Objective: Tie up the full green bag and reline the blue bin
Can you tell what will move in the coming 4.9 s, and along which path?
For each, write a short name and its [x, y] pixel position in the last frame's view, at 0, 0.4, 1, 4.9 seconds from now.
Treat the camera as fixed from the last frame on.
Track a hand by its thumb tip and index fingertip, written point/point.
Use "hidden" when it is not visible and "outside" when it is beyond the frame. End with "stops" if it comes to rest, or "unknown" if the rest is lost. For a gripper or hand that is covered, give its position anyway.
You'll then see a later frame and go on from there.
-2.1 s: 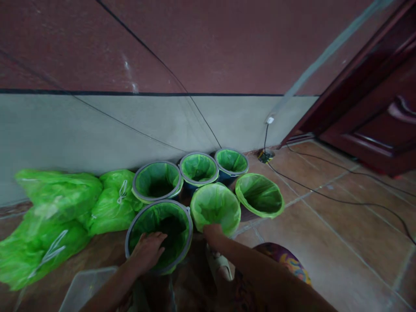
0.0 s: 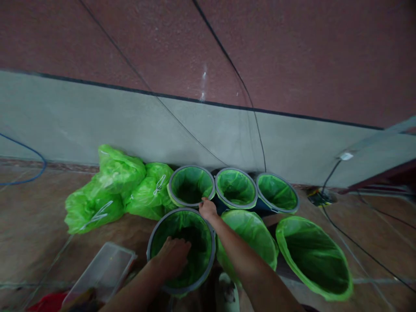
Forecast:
grey-rimmed bin with green liner: [181, 250] [179, 251] [181, 251] [173, 261]
left hand: [184, 263]/[190, 252] [182, 265]/[187, 254] [187, 271]/[193, 258] [160, 262]/[164, 245]

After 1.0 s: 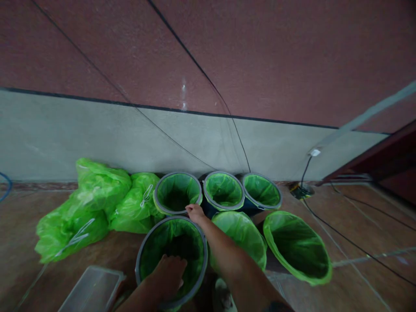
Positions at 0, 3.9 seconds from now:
grey-rimmed bin with green liner: [172, 262] [164, 273]
left hand: [178, 282]/[185, 268] [149, 278]/[154, 258]
right hand: [188, 209]/[184, 209] outside

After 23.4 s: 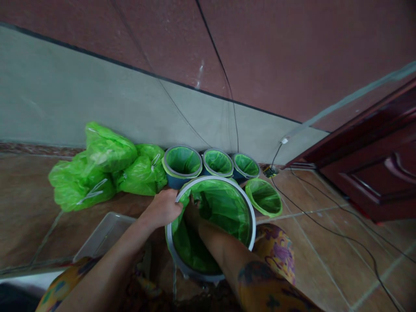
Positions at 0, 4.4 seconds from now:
grey-rimmed bin with green liner: [211, 228] [193, 205]
left hand: [178, 204]/[180, 208] [184, 206]/[180, 199]
right hand: [184, 211]/[181, 207] [203, 208]/[203, 208]

